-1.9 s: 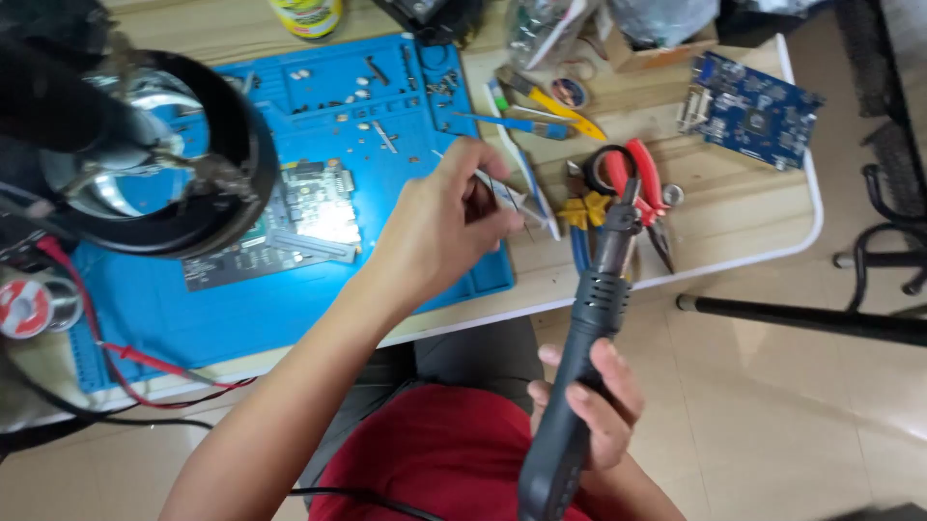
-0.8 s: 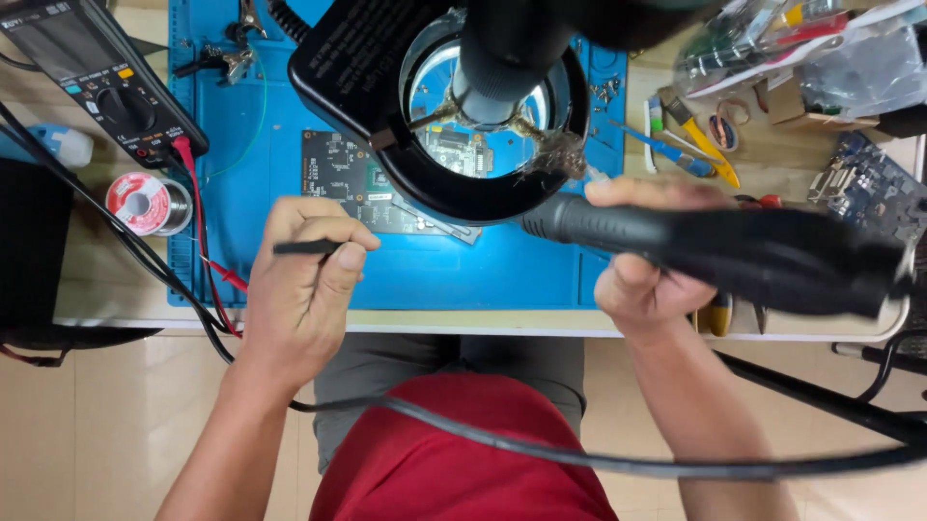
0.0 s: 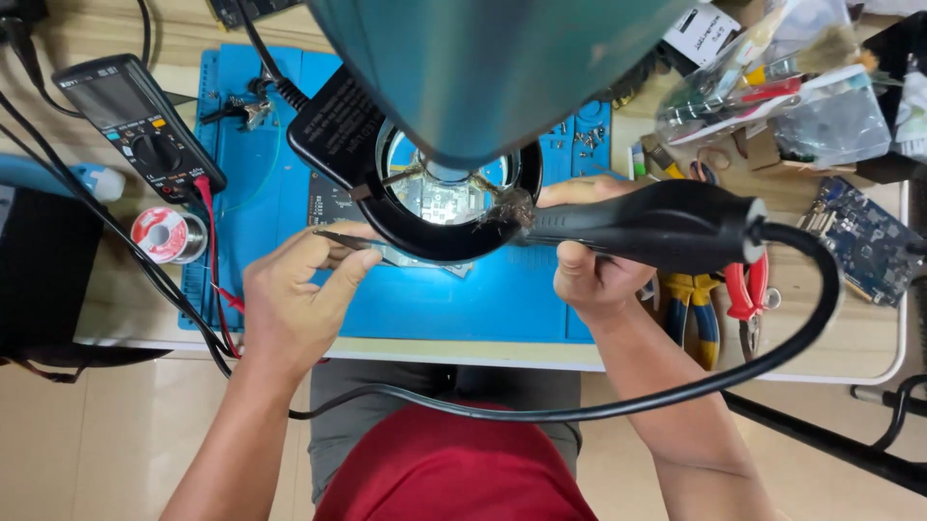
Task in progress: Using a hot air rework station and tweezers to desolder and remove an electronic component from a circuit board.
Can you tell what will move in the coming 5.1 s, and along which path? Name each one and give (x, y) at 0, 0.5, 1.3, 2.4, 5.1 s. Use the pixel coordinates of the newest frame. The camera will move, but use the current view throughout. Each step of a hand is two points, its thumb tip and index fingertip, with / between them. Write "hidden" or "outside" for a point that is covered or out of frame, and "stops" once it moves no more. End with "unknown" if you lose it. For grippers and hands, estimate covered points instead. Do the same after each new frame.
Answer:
black hot air gun: (637, 226) (634, 233) (621, 231) (605, 233) (637, 244)
black tweezers: (352, 242) (349, 295) (355, 303) (357, 304) hidden
left hand: (372, 250)/(374, 231) (371, 296)/(371, 274) (378, 294)/(386, 280) (381, 308)/(382, 288) unknown
right hand: (561, 255)/(586, 184) (562, 264)/(576, 199) (548, 257)/(550, 210) (552, 262)/(538, 213) (571, 268)/(614, 206)

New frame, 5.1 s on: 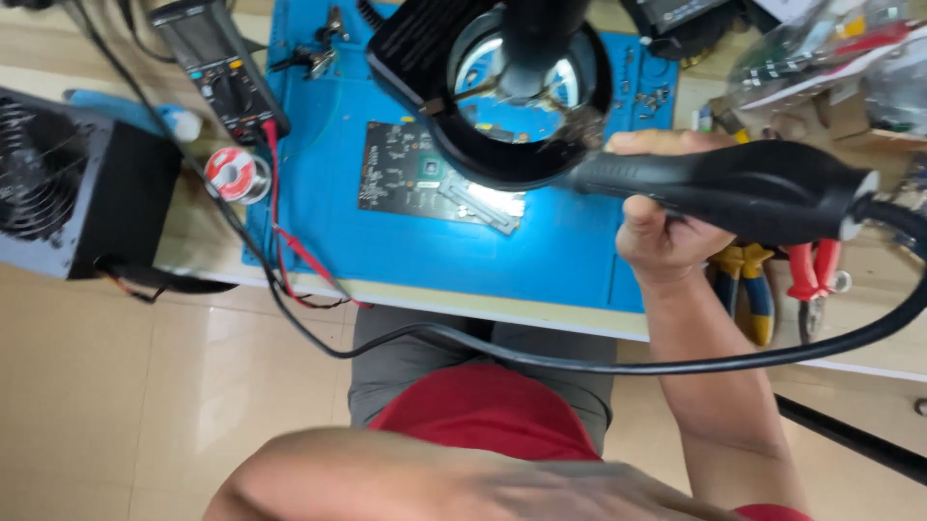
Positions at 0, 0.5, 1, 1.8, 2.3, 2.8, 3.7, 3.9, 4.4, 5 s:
black hot air gun: (710, 185) (695, 194) (678, 197) (654, 197) stops
right hand: (635, 209)/(687, 145) (622, 218)/(610, 155) (604, 221)/(604, 161) (605, 224)/(589, 165) (604, 223)/(592, 163) (605, 224)/(604, 160) (607, 221)/(592, 160) stops

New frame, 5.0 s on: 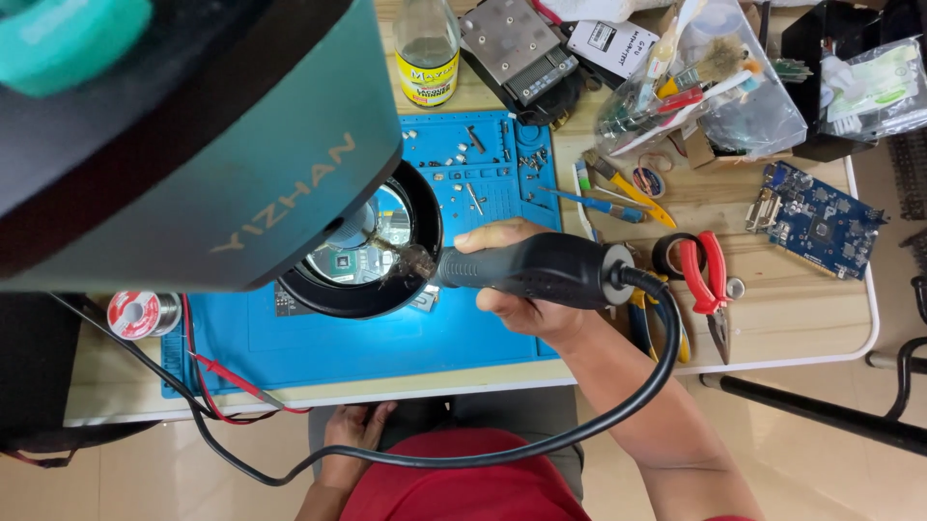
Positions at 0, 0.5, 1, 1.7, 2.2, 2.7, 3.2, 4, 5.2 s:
black hot air gun: (529, 269) (548, 262) (542, 260) (537, 236) (545, 239) (543, 244) (549, 249) (546, 247) (532, 287)
left hand: (388, 405)/(377, 418) (389, 403)/(387, 405) (391, 403)/(393, 396) (391, 395)/(390, 389) (390, 398)/(383, 414) (388, 396)/(385, 400) (391, 395)/(375, 417) (386, 398)/(374, 412) (310, 262)/(325, 249)
right hand: (487, 302)/(468, 244) (493, 298)/(479, 245) (486, 297)/(476, 241) (466, 276)/(487, 258) (476, 273)/(492, 237) (475, 282)/(484, 248) (477, 289)/(489, 244) (475, 280)/(489, 233) (479, 323)/(459, 268)

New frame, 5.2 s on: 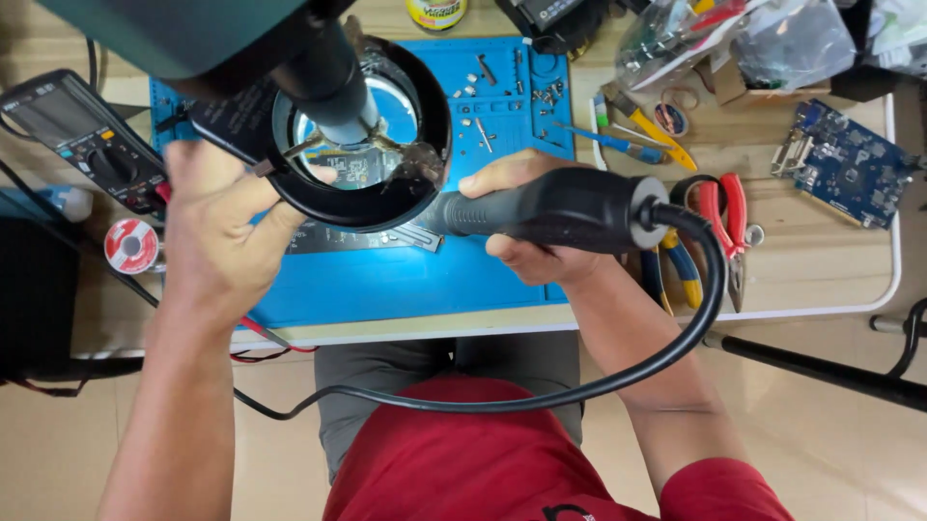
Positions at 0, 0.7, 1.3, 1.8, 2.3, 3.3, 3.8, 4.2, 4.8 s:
black hot air gun: (550, 210) (608, 232) (610, 236) (610, 236) (610, 234) (570, 211) (561, 151) (571, 171) (558, 190)
black tweezers: hidden hidden hidden hidden hidden (247, 263) (264, 295) (281, 284) (316, 284)
left hand: (313, 186)/(328, 173) (365, 136)/(363, 165) (380, 131)/(380, 155) (384, 119)/(386, 142) (376, 114)/(380, 134) (276, 257)/(267, 254) (288, 291)/(278, 278) (306, 283)/(299, 271) (334, 284)/(337, 290)
right hand: (493, 247)/(472, 192) (549, 255)/(604, 186) (545, 251)/(603, 192) (544, 250)/(601, 191) (539, 249)/(602, 187) (516, 245)/(501, 186) (496, 196)/(491, 164) (509, 208)/(493, 162) (499, 224)/(485, 172)

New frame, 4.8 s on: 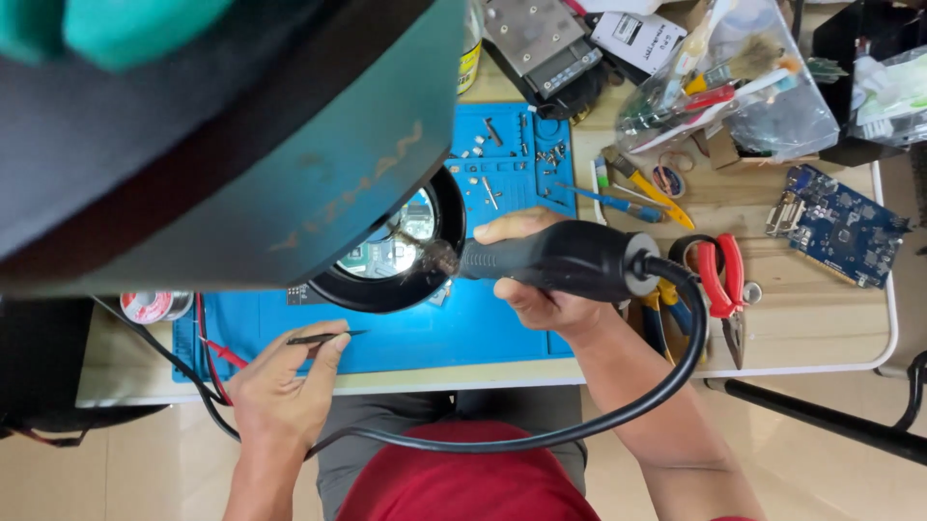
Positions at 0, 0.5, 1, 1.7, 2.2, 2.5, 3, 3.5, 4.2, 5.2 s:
black hot air gun: (558, 260) (547, 263) (549, 261) (568, 255) (555, 259) (566, 244) (555, 207) (558, 227) (562, 249) (549, 254)
right hand: (501, 293)/(489, 239) (499, 294)/(481, 241) (500, 294)/(484, 239) (508, 291)/(496, 236) (493, 292)/(483, 249) (501, 282)/(493, 231) (487, 254)/(506, 231) (480, 263)/(498, 237) (472, 295)/(499, 271) (463, 290)/(497, 268)

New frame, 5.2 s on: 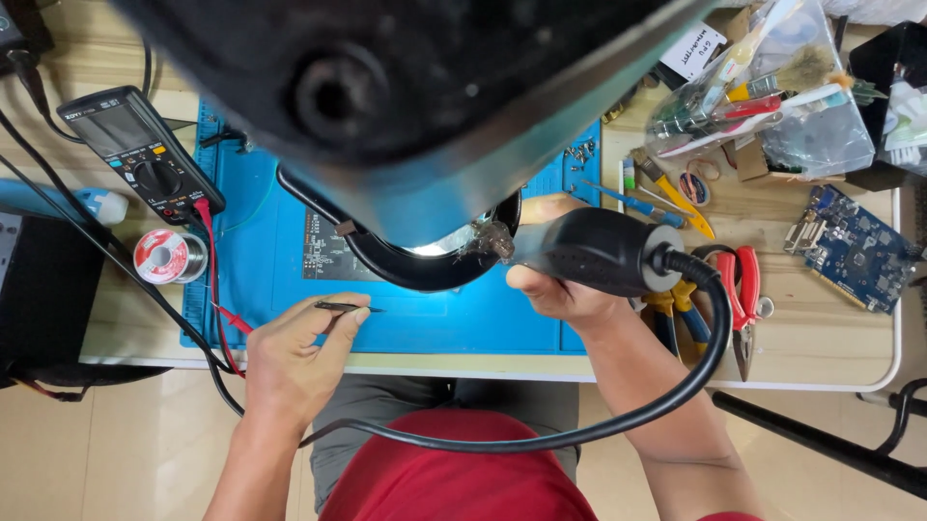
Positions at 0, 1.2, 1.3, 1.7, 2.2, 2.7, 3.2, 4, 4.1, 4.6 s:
black hot air gun: (587, 250) (582, 257) (579, 260) (581, 263) (588, 258) (581, 263) (573, 263) (555, 267) stops
right hand: (498, 279)/(529, 260) (491, 283)/(527, 274) (491, 283)/(528, 276) (484, 285)/(523, 272) (499, 279)/(518, 260) (521, 285)/(532, 269) (518, 289)/(505, 246) (503, 295)/(523, 225) (501, 296)/(495, 238) (501, 295)/(501, 238)

